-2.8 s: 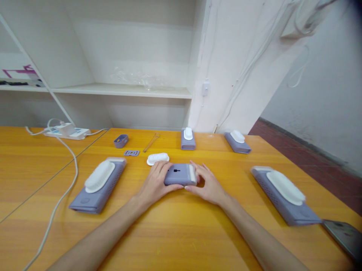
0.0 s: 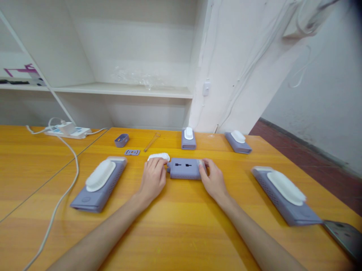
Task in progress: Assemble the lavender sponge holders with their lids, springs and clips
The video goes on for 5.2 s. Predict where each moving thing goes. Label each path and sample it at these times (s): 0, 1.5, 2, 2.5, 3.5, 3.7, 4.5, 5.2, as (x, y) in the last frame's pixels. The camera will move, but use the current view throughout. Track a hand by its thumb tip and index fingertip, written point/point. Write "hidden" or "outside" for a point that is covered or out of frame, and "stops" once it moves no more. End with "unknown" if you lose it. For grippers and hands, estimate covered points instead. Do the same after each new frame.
white oval brush lid: (158, 157) (177, 160) (180, 163) (182, 163) (182, 163) (184, 164) (185, 163) (186, 160)
left hand: (163, 168)/(169, 163) (171, 168)/(171, 157) (172, 170)/(170, 160) (174, 172)/(175, 163) (178, 178)/(173, 165) (178, 179)/(175, 167) (177, 176)/(176, 166) (161, 160)/(159, 156)
right hand: (202, 166)/(201, 162) (201, 166)/(201, 162) (202, 166)/(201, 161) (194, 175)/(192, 161) (190, 179)/(192, 162) (189, 179)/(192, 160) (191, 177)/(195, 155) (190, 177)/(195, 156)

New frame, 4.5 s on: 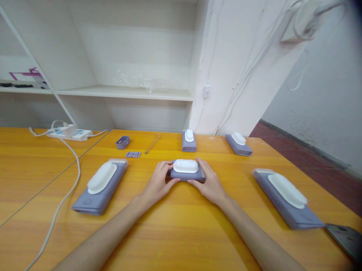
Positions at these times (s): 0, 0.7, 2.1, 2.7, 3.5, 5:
lavender sponge holder body: (187, 173) (186, 173) (187, 170) (188, 169) (188, 169) (188, 163)
white oval brush lid: (186, 166) (186, 163) (186, 163) (186, 163) (186, 163) (186, 156)
long metal coil spring: (153, 144) (153, 144) (165, 154) (205, 181) (203, 187) (188, 171)
left hand: (178, 178)/(177, 168) (161, 162)/(160, 158) (162, 164)/(164, 163) (182, 187)/(185, 174) (158, 160)/(148, 156) (158, 164)/(162, 157)
right hand: (191, 179)/(196, 158) (190, 180)/(196, 158) (196, 175)/(198, 158) (202, 169)/(199, 167) (202, 176)/(195, 168) (188, 181)/(186, 177)

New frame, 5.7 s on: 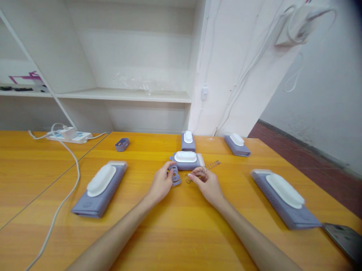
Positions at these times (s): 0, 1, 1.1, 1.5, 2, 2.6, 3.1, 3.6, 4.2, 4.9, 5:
long metal coil spring: (205, 169) (210, 174) (210, 174) (210, 175) (209, 175) (209, 177) (208, 170) (208, 172) stops
flat slotted lavender clip plate: (175, 175) (180, 176) (180, 176) (181, 173) (182, 176) stops
left hand: (175, 170)/(177, 163) (186, 177)/(181, 168) (188, 179)/(182, 168) (185, 175)/(184, 170) (182, 173)/(183, 167) (186, 177)/(184, 170) (188, 179)/(185, 171) (187, 180)/(186, 172) (187, 178)/(185, 170) stops

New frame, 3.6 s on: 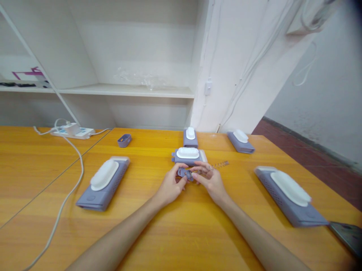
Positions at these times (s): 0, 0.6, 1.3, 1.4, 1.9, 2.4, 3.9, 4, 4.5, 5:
long metal coil spring: (210, 168) (209, 172) (208, 168) (208, 169) (210, 170) (208, 171) (209, 169) (209, 169) (206, 174) (204, 174)
right hand: (194, 174)/(195, 164) (191, 176)/(194, 165) (191, 176)/(194, 166) (191, 176)/(193, 168) (193, 175)/(195, 167) (192, 175)/(193, 168) (192, 175)/(195, 168) (192, 175)/(195, 168) (190, 178)/(190, 170) (190, 180)/(190, 172)

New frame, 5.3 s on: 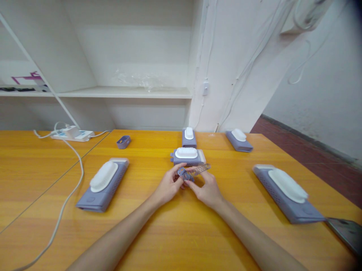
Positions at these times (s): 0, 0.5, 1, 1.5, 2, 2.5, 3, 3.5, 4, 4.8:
long metal coil spring: (199, 171) (200, 172) (195, 169) (196, 168) (185, 160) (187, 169) (194, 168) (189, 159) (191, 167) (195, 166)

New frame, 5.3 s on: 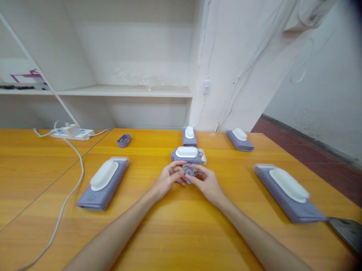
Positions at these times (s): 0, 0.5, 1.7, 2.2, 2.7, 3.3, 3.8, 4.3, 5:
long metal coil spring: (195, 161) (187, 171) (202, 167) (200, 170) (199, 168) (200, 168) (200, 168) (200, 170) (206, 172)
flat slotted lavender clip plate: (189, 172) (186, 174) (184, 182) (202, 178) (212, 173) (214, 172) (213, 172) (220, 170) (222, 167)
hollow lavender end cap: (124, 141) (124, 141) (124, 141) (124, 141) (124, 141) (124, 141) (128, 138) (147, 143) (163, 171)
left hand: (186, 171)/(187, 164) (187, 170)/(186, 164) (187, 172)/(186, 169) (180, 164)/(184, 166) (174, 157)/(172, 157) (143, 135)/(138, 134) (135, 144)/(127, 141) (148, 147)/(144, 146) (162, 178)/(160, 170)
right hand: (188, 176)/(187, 168) (185, 182)/(185, 167) (199, 177)/(189, 167) (202, 170)/(201, 159) (199, 169)/(198, 169) (199, 168)/(197, 169) (200, 169)/(197, 171) (198, 169)/(197, 167) (203, 165)/(201, 164)

